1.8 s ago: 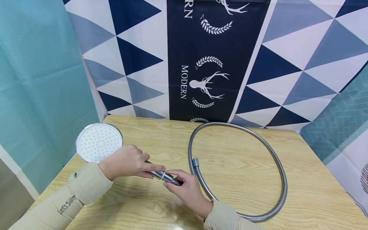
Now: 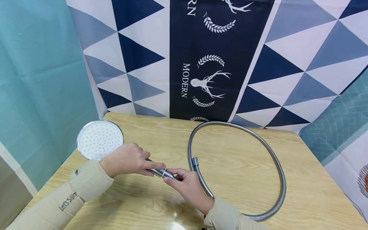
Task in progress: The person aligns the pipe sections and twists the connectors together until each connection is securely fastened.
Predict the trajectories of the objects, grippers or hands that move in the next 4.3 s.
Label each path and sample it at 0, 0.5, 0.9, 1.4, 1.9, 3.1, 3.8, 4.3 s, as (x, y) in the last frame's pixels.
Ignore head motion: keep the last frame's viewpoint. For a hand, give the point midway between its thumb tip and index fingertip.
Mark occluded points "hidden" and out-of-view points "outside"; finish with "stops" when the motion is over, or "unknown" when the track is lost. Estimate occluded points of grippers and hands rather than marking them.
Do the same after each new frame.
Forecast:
chrome handheld shower head: (104, 142) (109, 141) (110, 141) (110, 141) (110, 142) (112, 142) stops

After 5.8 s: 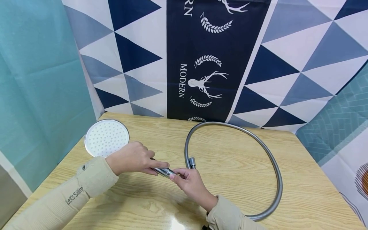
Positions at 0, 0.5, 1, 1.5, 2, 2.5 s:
chrome handheld shower head: (111, 141) (108, 141) (99, 140) (90, 141) (69, 139) (80, 142)
left hand: (168, 172) (166, 173) (161, 166) (157, 167) (146, 152) (136, 152)
right hand: (175, 176) (170, 179) (176, 183) (195, 194) (187, 168) (180, 171)

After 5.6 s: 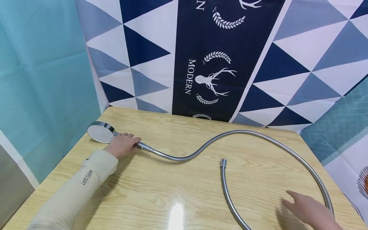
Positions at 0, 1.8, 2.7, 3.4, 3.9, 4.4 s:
chrome handheld shower head: (106, 134) (98, 141) (92, 156) (94, 153) (104, 135) (104, 137)
flexible metal shower hose: (282, 146) (283, 146) (284, 146) (291, 152) (298, 157) (290, 151)
small metal angle valve: hidden (110, 167) (129, 174) (134, 169) (139, 154) (143, 151)
left hand: (144, 147) (115, 170) (134, 179) (138, 174) (145, 159) (150, 155)
right hand: (286, 197) (227, 175) (220, 179) (220, 188) (224, 173) (211, 160)

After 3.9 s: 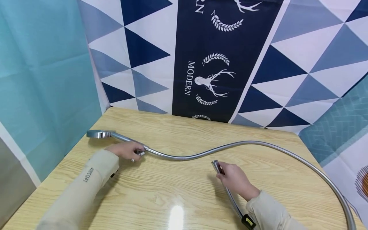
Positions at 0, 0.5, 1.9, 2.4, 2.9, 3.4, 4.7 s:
chrome handheld shower head: (105, 134) (104, 136) (81, 177) (78, 184) (77, 179) (106, 134) (100, 152)
flexible metal shower hose: (296, 157) (287, 151) (289, 155) (287, 152) (295, 152) (298, 149) (293, 144)
small metal angle valve: (139, 153) (142, 150) (157, 165) (155, 170) (144, 174) (146, 155) (150, 155)
left hand: (144, 159) (150, 155) (166, 170) (162, 177) (150, 179) (153, 159) (156, 159)
right hand: (223, 173) (210, 159) (195, 167) (193, 169) (207, 171) (208, 168) (203, 169)

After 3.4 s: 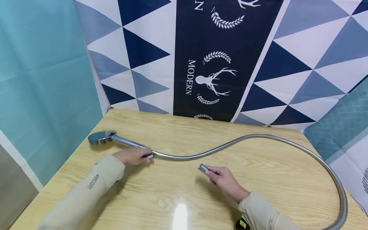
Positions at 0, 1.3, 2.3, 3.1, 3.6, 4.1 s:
chrome handheld shower head: (106, 137) (101, 154) (97, 183) (94, 195) (99, 202) (99, 202)
flexible metal shower hose: (304, 148) (298, 143) (293, 141) (287, 137) (287, 138) (291, 138)
small metal angle valve: (148, 157) (151, 156) (180, 176) (180, 177) (184, 166) (189, 164)
left hand: (155, 161) (158, 160) (188, 180) (190, 183) (194, 174) (201, 169)
right hand: (210, 169) (206, 170) (200, 183) (197, 183) (202, 176) (210, 177)

